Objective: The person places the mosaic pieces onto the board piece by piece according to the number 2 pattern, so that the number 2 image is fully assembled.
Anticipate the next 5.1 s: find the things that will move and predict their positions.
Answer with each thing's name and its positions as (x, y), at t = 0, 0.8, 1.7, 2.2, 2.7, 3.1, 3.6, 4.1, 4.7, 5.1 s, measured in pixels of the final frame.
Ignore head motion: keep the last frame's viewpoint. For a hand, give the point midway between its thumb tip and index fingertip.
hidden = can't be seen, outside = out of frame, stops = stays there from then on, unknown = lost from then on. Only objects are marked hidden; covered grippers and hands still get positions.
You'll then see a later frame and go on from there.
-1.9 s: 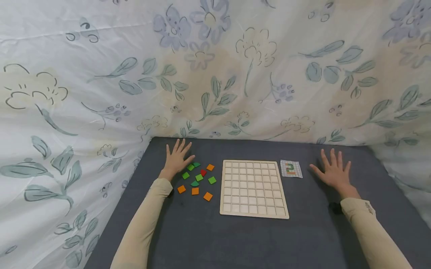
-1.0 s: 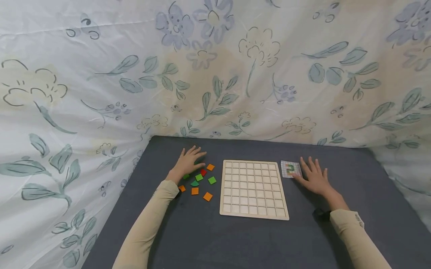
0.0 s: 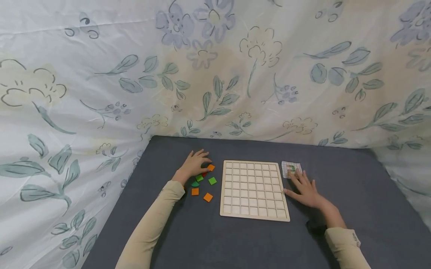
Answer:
orange square mosaic tile: (211, 167) (212, 167) (221, 166) (229, 167) (235, 168) (239, 169) (242, 170) stops
left hand: (212, 167) (213, 169) (222, 167) (229, 169) (235, 171) (239, 171) (243, 172) stops
right hand: (289, 181) (284, 188) stops

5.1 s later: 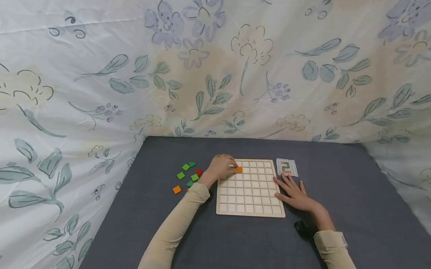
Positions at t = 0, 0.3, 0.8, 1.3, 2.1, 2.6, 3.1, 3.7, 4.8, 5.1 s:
left hand: (239, 170) (239, 170) (234, 167) (228, 166) (213, 164) (204, 164) (195, 165) (188, 168) stops

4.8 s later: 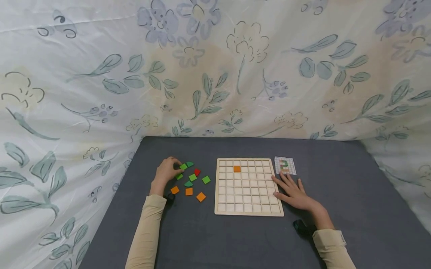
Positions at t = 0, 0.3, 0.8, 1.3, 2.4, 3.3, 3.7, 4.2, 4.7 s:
light green square mosaic tile: (183, 167) (183, 167) (186, 164) (193, 164) (209, 166) (220, 167) (226, 168) (233, 168) (238, 168)
left hand: (183, 168) (182, 168) (185, 167) (193, 166) (209, 167) (222, 169) (227, 169) (235, 169) (239, 169)

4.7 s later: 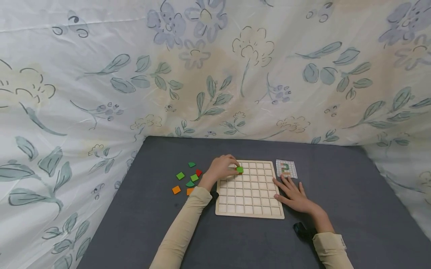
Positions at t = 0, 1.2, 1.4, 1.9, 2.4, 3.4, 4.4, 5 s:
left hand: (241, 171) (247, 172) (247, 173) (246, 172) (243, 170) (226, 166) (208, 164) (200, 164)

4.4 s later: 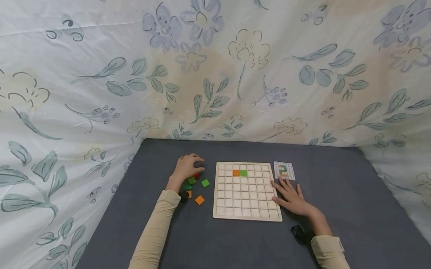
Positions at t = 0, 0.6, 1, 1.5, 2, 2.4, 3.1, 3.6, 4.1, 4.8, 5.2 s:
dark green quarter-circle mosaic tile: (189, 167) (189, 167) (189, 167) (189, 167) (189, 167) (189, 167) (192, 166) (199, 164) (206, 163) (217, 165) (222, 166)
left hand: (205, 166) (197, 166) (192, 167) (190, 167) (189, 169) (189, 169) (192, 167) (199, 165) (206, 165) (217, 166) (223, 167)

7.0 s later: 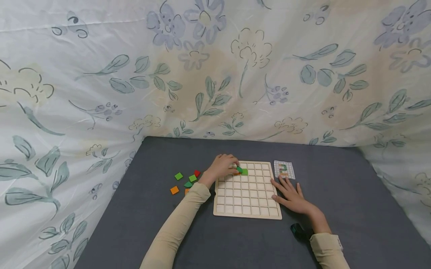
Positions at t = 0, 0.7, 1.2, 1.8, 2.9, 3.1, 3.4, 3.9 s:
dark green quarter-circle mosaic tile: (239, 170) (244, 171) (248, 173) stops
left hand: (241, 170) (245, 173) (250, 173) stops

